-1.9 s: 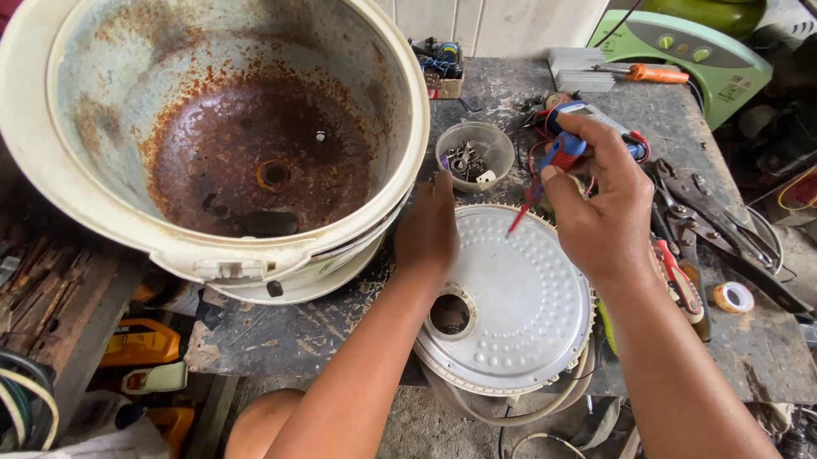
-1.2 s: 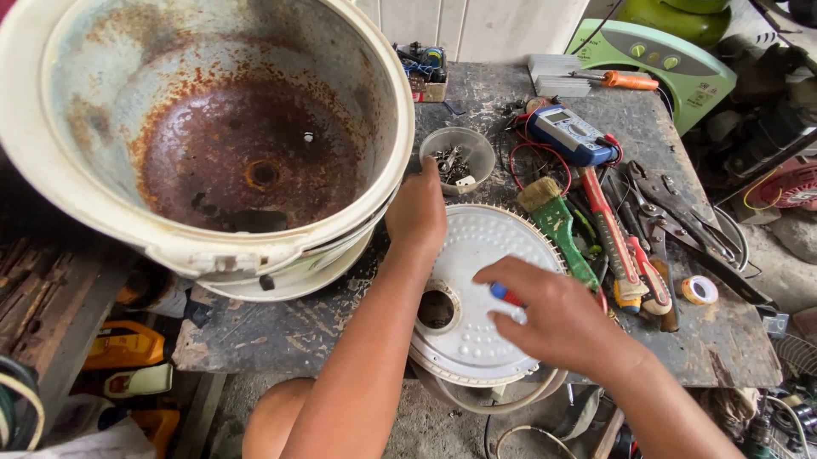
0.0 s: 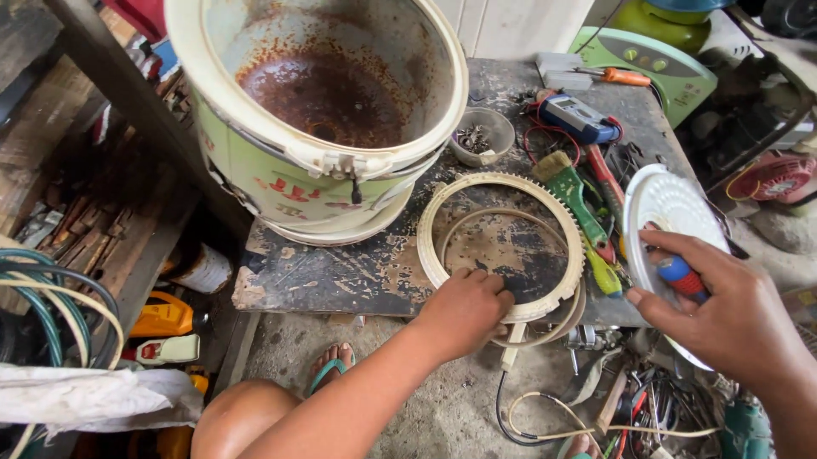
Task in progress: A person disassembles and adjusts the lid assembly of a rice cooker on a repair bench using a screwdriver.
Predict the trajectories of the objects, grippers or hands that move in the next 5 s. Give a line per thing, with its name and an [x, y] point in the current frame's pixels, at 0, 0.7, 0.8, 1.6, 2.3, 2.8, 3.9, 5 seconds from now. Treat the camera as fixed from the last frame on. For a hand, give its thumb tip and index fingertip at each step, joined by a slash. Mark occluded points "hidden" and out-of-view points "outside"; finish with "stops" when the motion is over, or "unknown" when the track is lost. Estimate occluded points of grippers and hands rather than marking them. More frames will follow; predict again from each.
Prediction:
red and blue screwdriver: [686, 282] [665, 264] [644, 257] [620, 257] [622, 260] [632, 268] [632, 271] [534, 333]
dimpled metal lid plate: [677, 255] [694, 247] [691, 237] [667, 236] [665, 237] [662, 239] [660, 237] [554, 255]
left hand: [501, 331]/[498, 317] [479, 320]/[509, 293] [477, 316]/[503, 304] [500, 352]/[512, 313] [454, 326]/[519, 305] [455, 313]/[481, 312] [468, 327]/[489, 315] [426, 294]/[427, 266]
right hand: [635, 299]/[641, 238] [631, 274]/[637, 228] [620, 268]/[622, 226] [604, 268]/[597, 227] [610, 271]/[599, 232] [610, 267]/[605, 232] [617, 274]/[609, 229] [544, 333]/[503, 299]

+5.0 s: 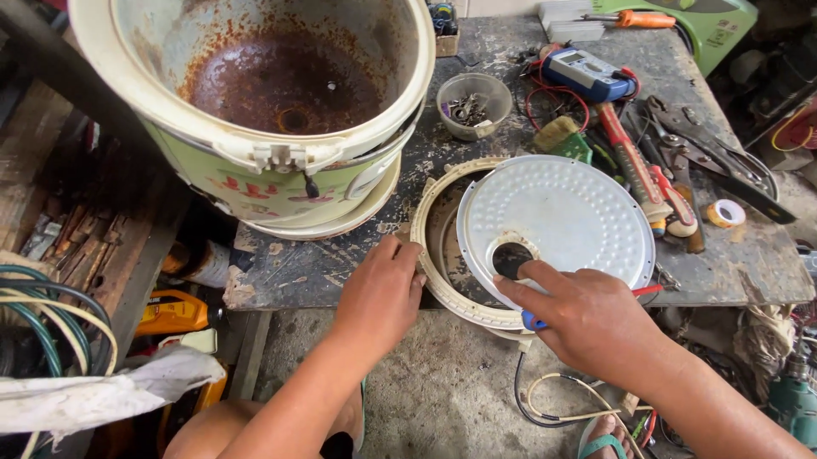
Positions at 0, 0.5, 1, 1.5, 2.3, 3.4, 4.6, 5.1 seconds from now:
red and blue screwdriver: [537, 319] [511, 312] [507, 317] [522, 326] [682, 273] [602, 342] [584, 317] [570, 315]
dimpled metal lid plate: [557, 233] [521, 231] [517, 232] [510, 232] [549, 113] [508, 249] [499, 250] [493, 240]
cream plastic lid ring: [500, 245] [501, 244] [503, 243] [502, 242] [553, 128] [511, 251] [541, 240] [550, 248]
brown rubber gasket: [508, 264] hidden hidden hidden [518, 225] [485, 316] [484, 323] [476, 336]
left hand: [419, 283]/[419, 253] [420, 292]/[414, 256] [421, 292]/[413, 261] [441, 306]/[481, 267] [453, 165]/[455, 157] [427, 231]/[431, 224] [390, 225]/[407, 229] [384, 219]/[393, 219]
right hand: [549, 318]/[502, 284] [519, 317]/[468, 282] [499, 327]/[469, 289] [489, 335]/[477, 299] [640, 272]/[649, 215] [563, 342]/[577, 303] [585, 326]/[562, 285] [548, 310]/[542, 300]

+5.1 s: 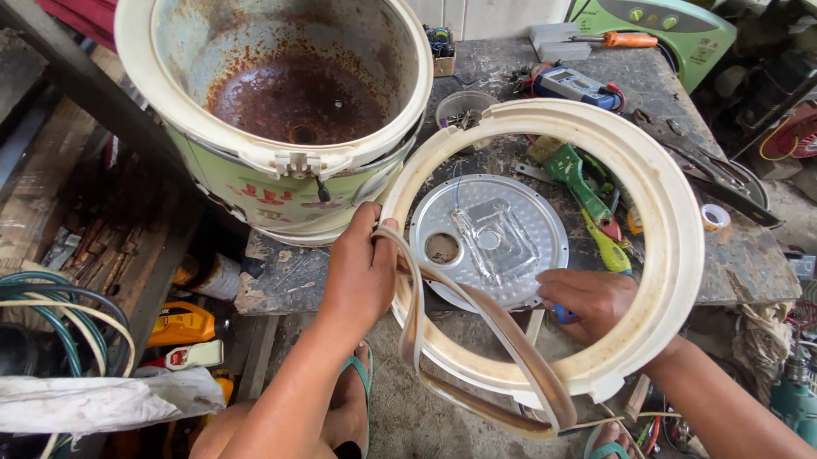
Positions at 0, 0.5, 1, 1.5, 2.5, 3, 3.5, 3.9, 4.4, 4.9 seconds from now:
red and blue screwdriver: [564, 314] [584, 276] [701, 181] [597, 217] [586, 238] [580, 220] [579, 217] [573, 221] [567, 262] [546, 383]
dimpled metal lid plate: [489, 242] [493, 217] [540, 220] [486, 237] stops
cream plastic lid ring: [541, 249] [550, 251] [557, 258] [526, 250] [482, 251] [487, 244] stops
brown rubber gasket: [475, 334] [474, 339] [476, 337] [487, 325] [469, 308] [479, 300] [484, 296] [480, 293] [484, 297] [484, 298]
left hand: [386, 224]/[395, 224] [388, 223]/[391, 234] [400, 230]/[402, 240] [407, 243]/[414, 246] [401, 250]/[389, 234] [409, 246]/[389, 221] [411, 244]/[392, 221] [408, 245]/[388, 221] [391, 250]/[394, 213] [388, 250]/[397, 222]
right hand: [543, 309]/[538, 300] [554, 266]/[558, 252] [673, 181]/[665, 162] [566, 221]/[568, 217] [570, 243]/[570, 223] [565, 224]/[566, 207] [567, 220]/[568, 200] [561, 223]/[564, 200] [534, 266]/[532, 247] [535, 393]/[498, 349]

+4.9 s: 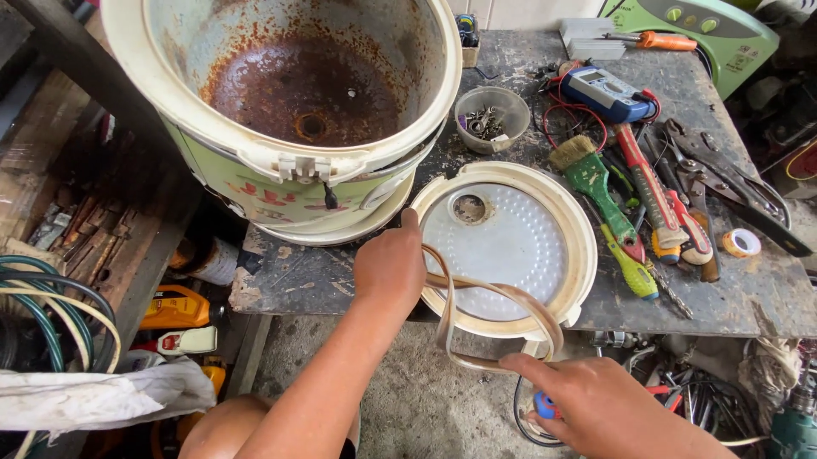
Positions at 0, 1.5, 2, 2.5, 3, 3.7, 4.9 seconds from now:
red and blue screwdriver: [551, 407] [569, 393] [591, 371] [544, 410] [522, 420] [703, 397] [597, 223]
cream plastic lid ring: [502, 250] [519, 261] [517, 260] [519, 257] stops
brown rubber gasket: [493, 312] [505, 316] [506, 315] [508, 311] [545, 335] [580, 302] [505, 225]
left hand: [394, 254]/[406, 225] [426, 256]/[418, 246] [426, 257]/[407, 211] [432, 254]/[442, 220] [532, 291]/[571, 231] [483, 247]/[497, 209] [517, 311]/[510, 294]
right hand: [539, 416]/[504, 366] [549, 390]/[557, 360] [567, 364]/[576, 325] [520, 422]/[510, 350] [487, 441]/[476, 370] [634, 403]/[631, 392] [579, 227]/[598, 231]

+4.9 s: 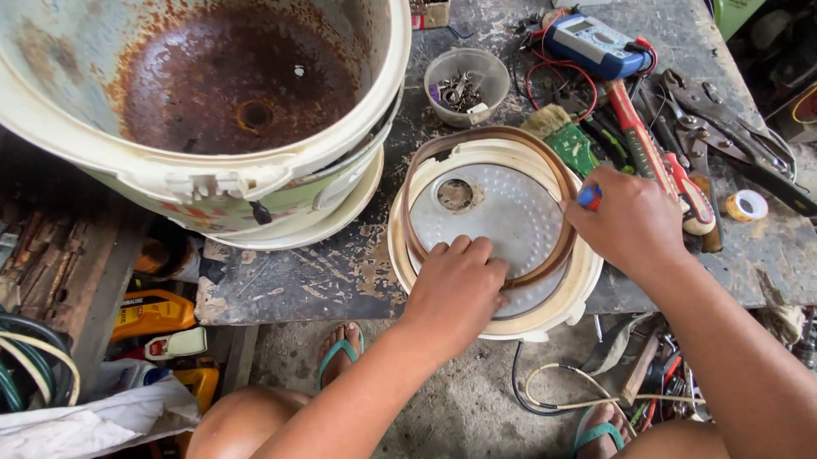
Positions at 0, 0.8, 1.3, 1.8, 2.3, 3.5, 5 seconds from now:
red and blue screwdriver: [590, 198] [578, 223] [582, 225] [583, 227] [586, 224] [643, 273] [630, 344]
cream plastic lid ring: [495, 238] [496, 235] [497, 237] [496, 238] [496, 240] [515, 266] [520, 272]
brown rubber gasket: [489, 208] [491, 232] [492, 234] [490, 231] [490, 232] [505, 258] [508, 263]
left hand: [505, 303]/[497, 284] [502, 354]/[516, 332] [497, 352]/[504, 326] [473, 323]/[485, 320] [488, 336]/[502, 317] [518, 368]/[509, 331] [496, 360]/[503, 356]
right hand: [570, 204]/[591, 205] [556, 232]/[580, 225] [556, 235]/[589, 223] [562, 238]/[583, 222] [564, 234]/[584, 224] [615, 277]/[623, 272] [621, 349]/[582, 315]

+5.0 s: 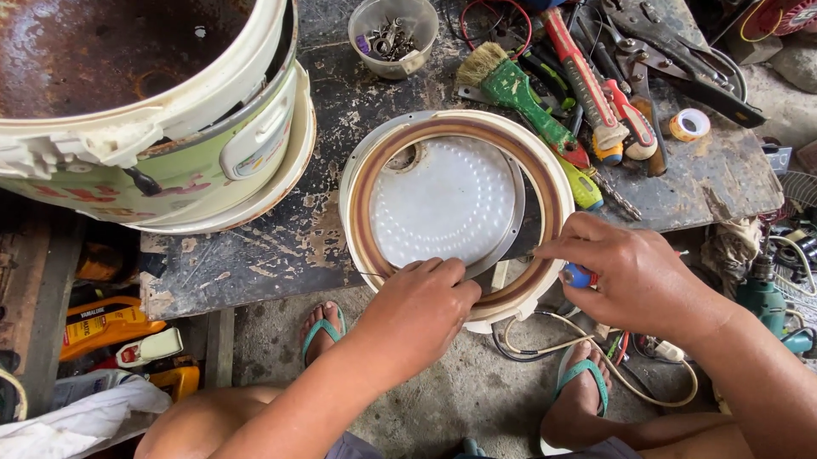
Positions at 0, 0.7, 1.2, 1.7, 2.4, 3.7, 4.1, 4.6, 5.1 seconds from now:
red and blue screwdriver: [582, 277] [572, 291] [582, 200] [574, 197] [561, 182] [550, 174] [544, 175] [543, 175] [551, 170]
brown rubber gasket: [457, 214] [457, 220] [459, 221] [458, 221] [456, 221] [451, 225] stops
left hand: [455, 312]/[461, 306] [462, 344]/[453, 312] [376, 224]/[360, 190] [373, 235]/[365, 183] [367, 217]/[364, 173] [473, 149]/[479, 130] [480, 160]/[493, 150] [479, 166]/[495, 169] [486, 198]/[496, 200]
right hand: [574, 283]/[536, 256] [564, 299]/[536, 275] [559, 202]/[567, 175] [551, 198]/[545, 166] [540, 185]/[538, 172] [529, 182]/[527, 161] [529, 184]/[523, 162] [529, 184]/[522, 159] [538, 180]/[531, 154]

